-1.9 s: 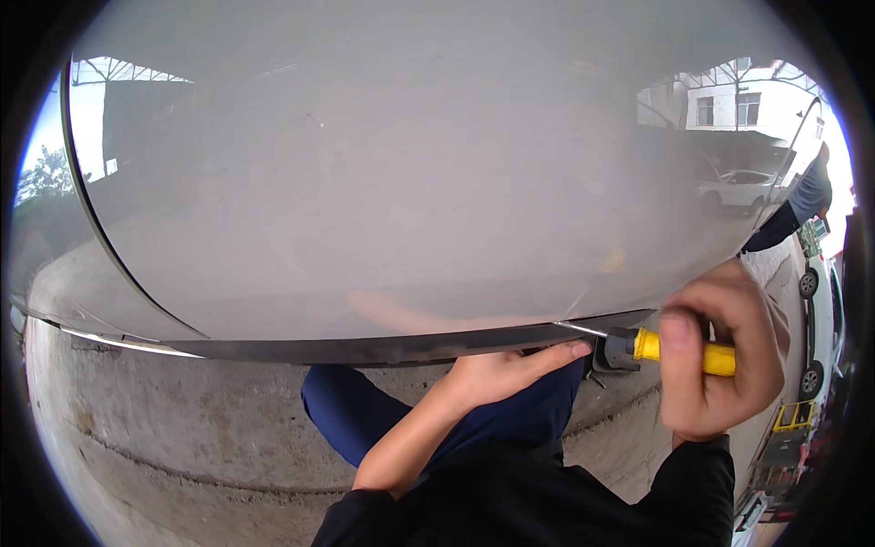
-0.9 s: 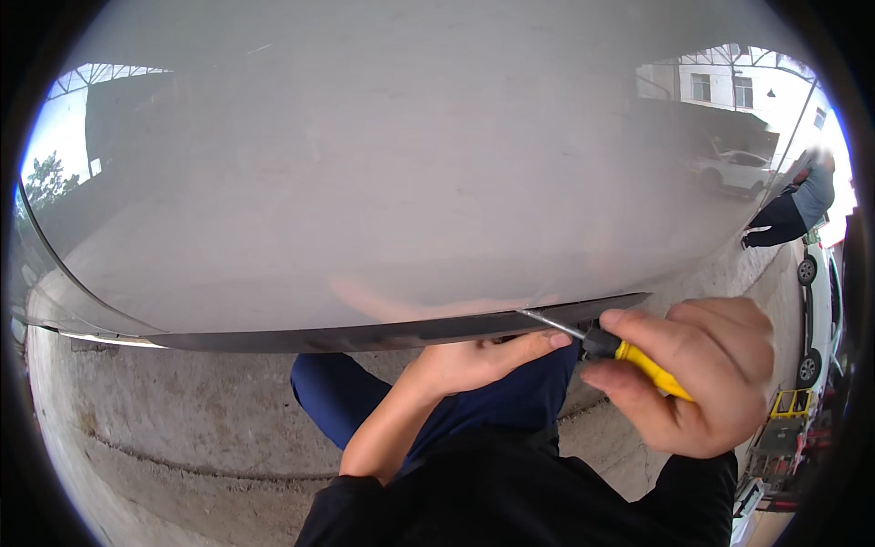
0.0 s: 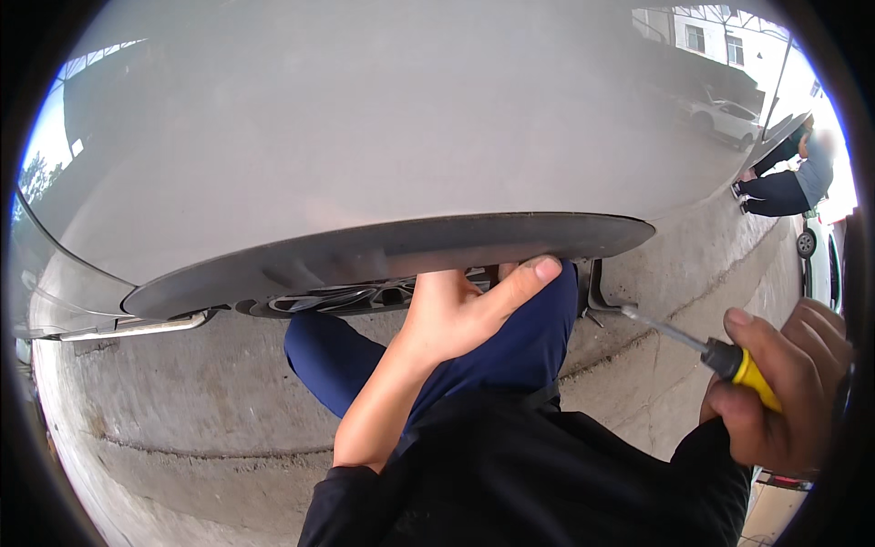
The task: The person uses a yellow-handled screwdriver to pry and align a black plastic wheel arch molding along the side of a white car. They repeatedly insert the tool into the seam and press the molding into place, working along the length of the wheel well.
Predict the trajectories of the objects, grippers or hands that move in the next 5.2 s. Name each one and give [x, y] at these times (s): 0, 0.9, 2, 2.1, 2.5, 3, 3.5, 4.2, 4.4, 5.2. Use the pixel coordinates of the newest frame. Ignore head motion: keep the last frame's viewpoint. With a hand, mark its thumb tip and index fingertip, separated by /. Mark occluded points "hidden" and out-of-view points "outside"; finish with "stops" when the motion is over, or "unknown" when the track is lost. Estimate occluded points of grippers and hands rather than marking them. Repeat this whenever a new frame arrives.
yellow-handled flathead screwdriver: [733, 364] [701, 269] [742, 227] [727, 238] [672, 263] [676, 271] [668, 268] [668, 263] [682, 259] [644, 278]
black plastic wheel arch molding: [390, 250] [395, 248] [448, 248] [457, 239] [517, 215] [521, 211] [561, 216] [570, 232] [576, 227] [558, 232]
left hand: [553, 266]/[528, 269] [501, 314]/[506, 274] [557, 258]/[536, 238] [541, 258]/[524, 234] [526, 264]/[495, 201] [448, 253]/[452, 193] [614, 266]/[593, 242] [614, 252]/[608, 239] [617, 253]/[614, 239] [566, 251]/[537, 198]
right hand: [709, 378]/[732, 310] [709, 285]/[696, 249] [755, 244]/[728, 203] [734, 251]/[714, 217] [669, 273]/[679, 256] [669, 279]/[679, 262] [665, 278]/[671, 258] [666, 271]/[672, 252] [677, 266]/[676, 250] [642, 283]/[647, 270]

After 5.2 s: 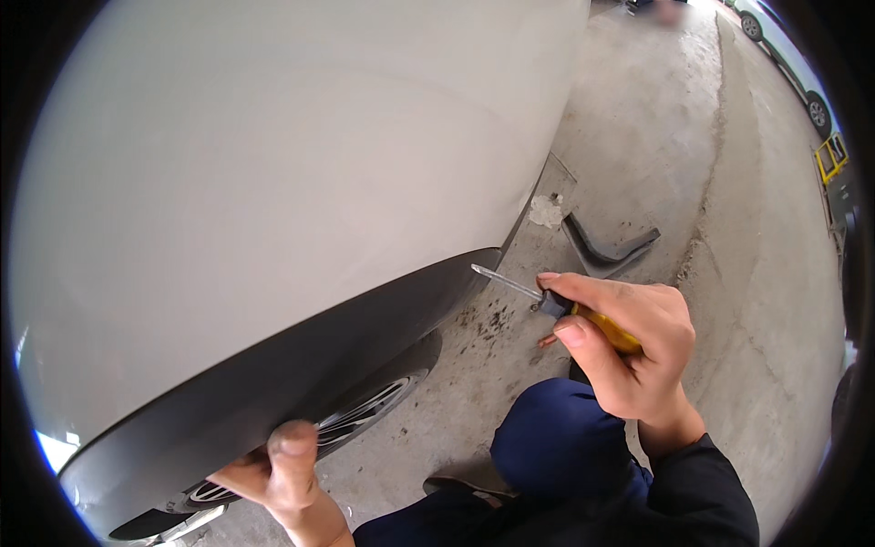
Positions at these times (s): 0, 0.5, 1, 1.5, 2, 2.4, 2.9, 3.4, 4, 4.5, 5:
yellow-handled flathead screwdriver: [565, 308] [545, 280] [533, 279] [543, 283] [541, 288] [540, 263] [537, 273] [558, 226] [536, 219] [539, 228] [523, 242]
black plastic wheel arch molding: [273, 383] [377, 327] [425, 344] [383, 330] [392, 338] [385, 337] [377, 333] [370, 345] [381, 347] [393, 357] [404, 357]
left hand: [283, 421]/[189, 376] [463, 362]/[417, 313] [456, 343]/[395, 330] [452, 325]/[426, 297] [456, 326]/[412, 294] [460, 321]/[428, 291] [462, 308]/[437, 293] [466, 325]/[431, 303] [465, 329]/[426, 304] [461, 349]/[418, 314] [457, 347]/[421, 316]
right hand: [564, 321]/[562, 282] [551, 289]/[538, 269] [537, 291]/[521, 271] [540, 294]/[538, 265] [539, 303]/[539, 267] [538, 275]/[536, 253] [540, 283]/[550, 265] [528, 236]/[535, 234] [528, 238]/[524, 234] [517, 242]/[523, 229] [517, 261]/[526, 253]

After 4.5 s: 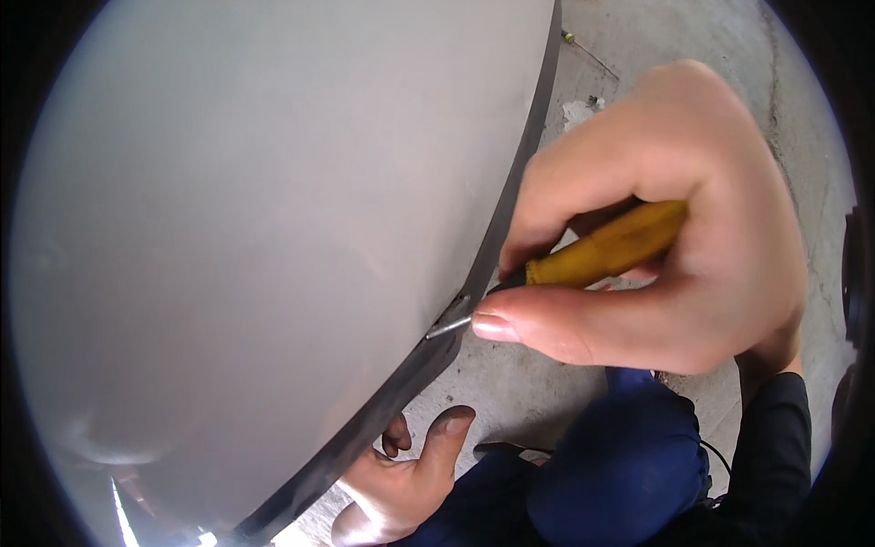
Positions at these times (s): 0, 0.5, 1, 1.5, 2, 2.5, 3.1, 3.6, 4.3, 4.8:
yellow-handled flathead screwdriver: [544, 272] [532, 253] [529, 267] [516, 279] [516, 289] [528, 300] [545, 312] [529, 281] [524, 293] [545, 312]
black plastic wheel arch molding: [349, 444] [367, 435] [371, 438] [379, 440] [383, 439] [378, 442] [352, 473] [349, 463] [356, 464] [347, 471]
left hand: [448, 412]/[384, 369] [446, 402]/[388, 371] [403, 409]/[365, 365] [408, 408]/[344, 365] [407, 413]/[341, 368] [425, 413]/[396, 387] [448, 424]/[421, 385] [443, 405]/[413, 371] [433, 412]/[409, 379] [428, 409]/[415, 386]
right hand: [487, 320]/[507, 277] [515, 307]/[541, 265] [500, 314]/[552, 273] [491, 326]/[533, 297] [493, 337]/[538, 305] [508, 345]/[553, 308] [527, 354]/[569, 325] [509, 317]/[575, 268] [481, 335]/[557, 283] [500, 347]/[591, 308]

